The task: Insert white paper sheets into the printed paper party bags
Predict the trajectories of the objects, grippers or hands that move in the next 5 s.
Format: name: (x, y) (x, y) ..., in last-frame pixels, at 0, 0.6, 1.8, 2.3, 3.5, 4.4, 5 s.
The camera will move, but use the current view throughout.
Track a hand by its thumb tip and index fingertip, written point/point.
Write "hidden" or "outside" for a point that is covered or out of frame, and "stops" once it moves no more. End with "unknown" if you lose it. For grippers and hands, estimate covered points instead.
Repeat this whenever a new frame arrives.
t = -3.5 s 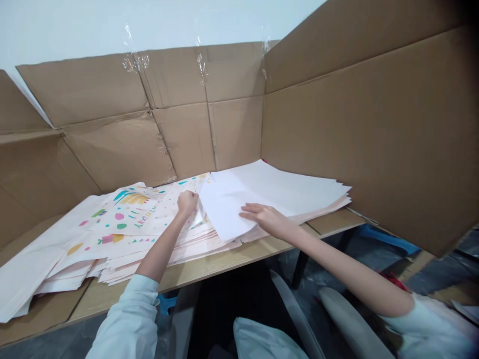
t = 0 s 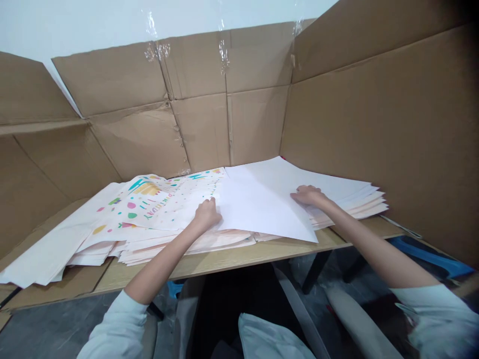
white paper sheet: (258, 205) (255, 204) (260, 207) (238, 217) (244, 221) (236, 229) (235, 215)
printed birthday paper bag: (166, 201) (168, 200) (174, 202) (188, 199) (216, 192) (212, 202) (206, 199)
left hand: (217, 216)/(215, 206) (214, 197)/(216, 195) (223, 191)/(223, 194) (237, 191)/(236, 195) (246, 196)/(248, 200) (236, 217)/(238, 219) (215, 209)/(223, 207)

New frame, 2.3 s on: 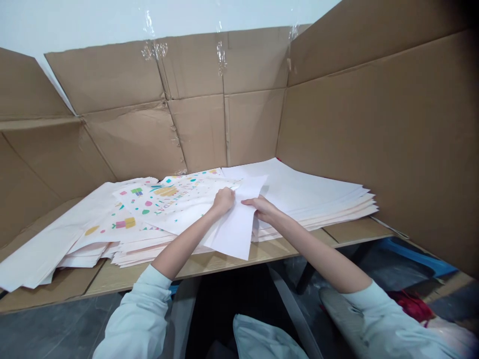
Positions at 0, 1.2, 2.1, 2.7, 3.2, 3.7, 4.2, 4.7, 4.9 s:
white paper sheet: (234, 217) (239, 222) (231, 230) (231, 216) hidden hidden hidden hidden hidden
printed birthday paper bag: (183, 199) (212, 193) (208, 203) (203, 199) (202, 203) (199, 202) stops
left hand: (233, 192)/(232, 196) (242, 197)/(243, 201) (231, 218)/(234, 220) (211, 210)/(219, 207) (208, 215)/(217, 209) (203, 227)/(213, 218) (196, 220)/(205, 214) (190, 220)/(200, 214) (189, 225)/(197, 216)
right hand: (243, 203)/(240, 194) (245, 226)/(248, 217) (227, 234)/(233, 217) (204, 209)/(199, 204) (213, 221)/(216, 209) (208, 213)/(210, 202) (204, 207)/(204, 197) (198, 210)/(200, 200) (208, 212)/(212, 200)

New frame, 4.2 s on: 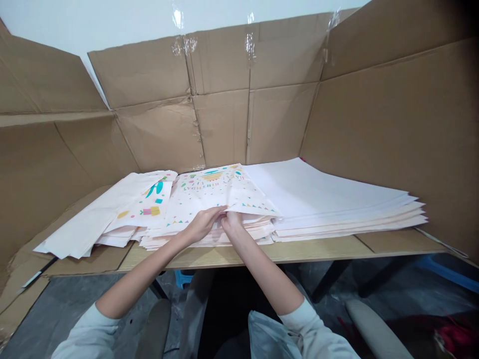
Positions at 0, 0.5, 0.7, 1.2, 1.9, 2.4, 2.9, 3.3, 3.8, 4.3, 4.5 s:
left hand: (220, 213)/(228, 208) (214, 213)/(222, 208) (213, 218)/(219, 210) (163, 225)/(162, 210) (162, 222)/(159, 208) (161, 220)/(161, 212) (151, 220)/(155, 208) (141, 205)/(139, 201) (155, 212)/(154, 212) (158, 215)/(163, 213) (157, 219)/(162, 218)
right hand: (227, 201)/(227, 192) (220, 205)/(222, 194) (231, 206)/(235, 195) (281, 204)/(291, 200) (275, 208)/(275, 195) (274, 208)/(271, 196) (272, 212)/(268, 201) (277, 210)/(272, 202) (291, 206)/(276, 196) (156, 199)/(161, 200) (160, 202)/(165, 199)

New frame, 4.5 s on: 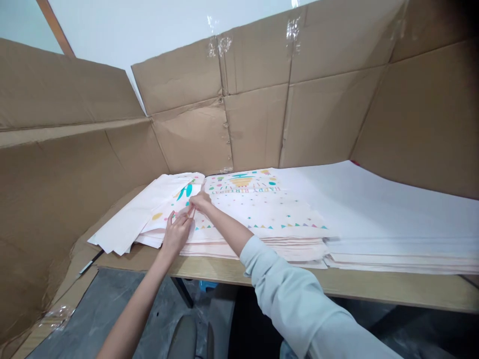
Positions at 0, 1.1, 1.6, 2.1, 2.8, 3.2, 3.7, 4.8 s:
printed birthday paper bag: (157, 204) hidden hidden (275, 202) (279, 199) (250, 198) (247, 199) (269, 204)

